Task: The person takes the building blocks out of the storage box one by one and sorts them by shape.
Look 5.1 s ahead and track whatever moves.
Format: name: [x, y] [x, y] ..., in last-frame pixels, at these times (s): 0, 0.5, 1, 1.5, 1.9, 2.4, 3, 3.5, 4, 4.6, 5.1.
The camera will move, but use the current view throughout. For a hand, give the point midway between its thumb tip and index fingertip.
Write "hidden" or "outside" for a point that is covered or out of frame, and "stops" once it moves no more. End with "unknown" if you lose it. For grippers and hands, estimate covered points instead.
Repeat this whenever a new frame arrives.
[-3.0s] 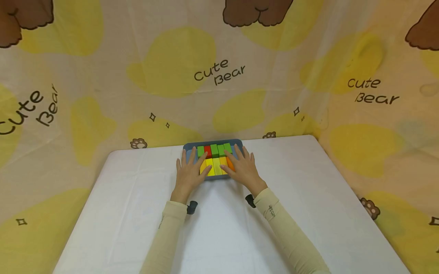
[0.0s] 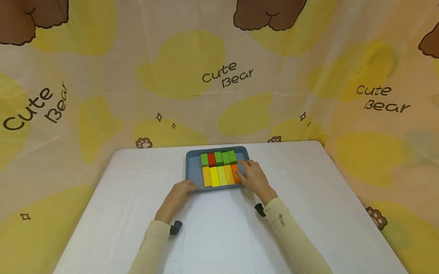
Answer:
long orange block: [236, 174] [236, 174] [232, 179] [232, 177] [233, 177] [233, 177] [234, 177] [240, 167] [253, 160] [261, 163] [261, 164]
right hand: [234, 167] [232, 171] [229, 176] [229, 177] [230, 177] [230, 178] [230, 178] [236, 168] [250, 161] [258, 166] [258, 166]

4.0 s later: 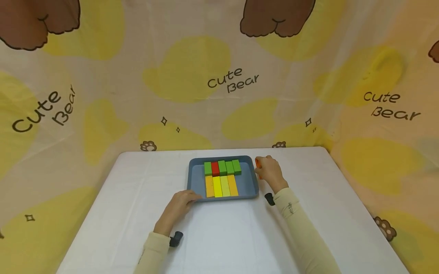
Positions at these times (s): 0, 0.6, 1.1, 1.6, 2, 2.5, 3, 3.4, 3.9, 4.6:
long orange block: [258, 165] [266, 168] [266, 169] [266, 169] [269, 172] stops
right hand: [254, 166] [262, 171] [263, 171] [263, 170] [260, 165] [250, 163] [239, 168] [232, 172] [228, 175] [226, 180]

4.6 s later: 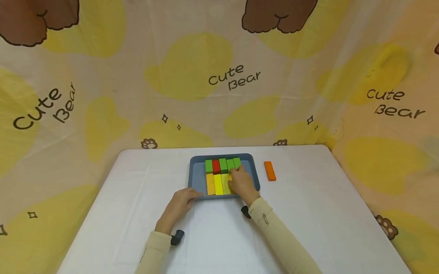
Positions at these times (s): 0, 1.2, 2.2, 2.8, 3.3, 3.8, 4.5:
long golden yellow block: [232, 183] [232, 182] [236, 177] [261, 165] [281, 167] [280, 171] [279, 171]
right hand: [227, 178] [228, 178] [231, 175] [256, 160] [276, 164] [274, 167] [273, 167]

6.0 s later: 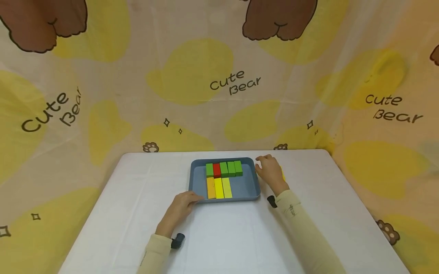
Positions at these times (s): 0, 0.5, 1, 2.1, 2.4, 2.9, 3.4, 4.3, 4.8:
long pale lime block: [227, 187] [227, 187] [227, 187] [226, 187] [226, 187] [226, 187] [229, 183] [275, 168] [288, 172]
right hand: [255, 163] [239, 168] [226, 175] [221, 182] [221, 183] [221, 184] [222, 179] [268, 162] [281, 167]

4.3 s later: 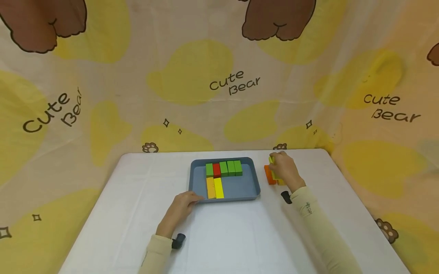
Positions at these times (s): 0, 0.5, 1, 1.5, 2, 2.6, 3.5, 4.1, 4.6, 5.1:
long pale lime block: [274, 167] [287, 171] [289, 174] stops
right hand: [268, 162] [281, 166] [283, 170] [283, 171] [284, 172] [283, 170] [250, 164] [228, 175] [218, 183] [214, 184]

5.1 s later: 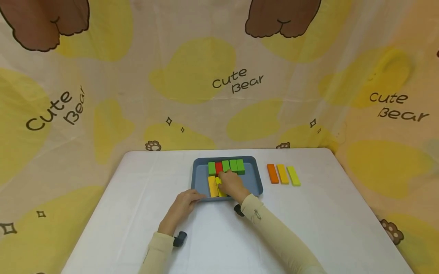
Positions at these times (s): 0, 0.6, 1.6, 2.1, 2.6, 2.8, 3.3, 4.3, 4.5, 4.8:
long bright yellow block: [220, 186] [219, 186] [219, 186] [226, 181] [256, 170] [271, 168] [296, 171] [303, 177] stops
right hand: [216, 183] [215, 183] [216, 186] [221, 179] [250, 165] [264, 164] [292, 165] [298, 172] stops

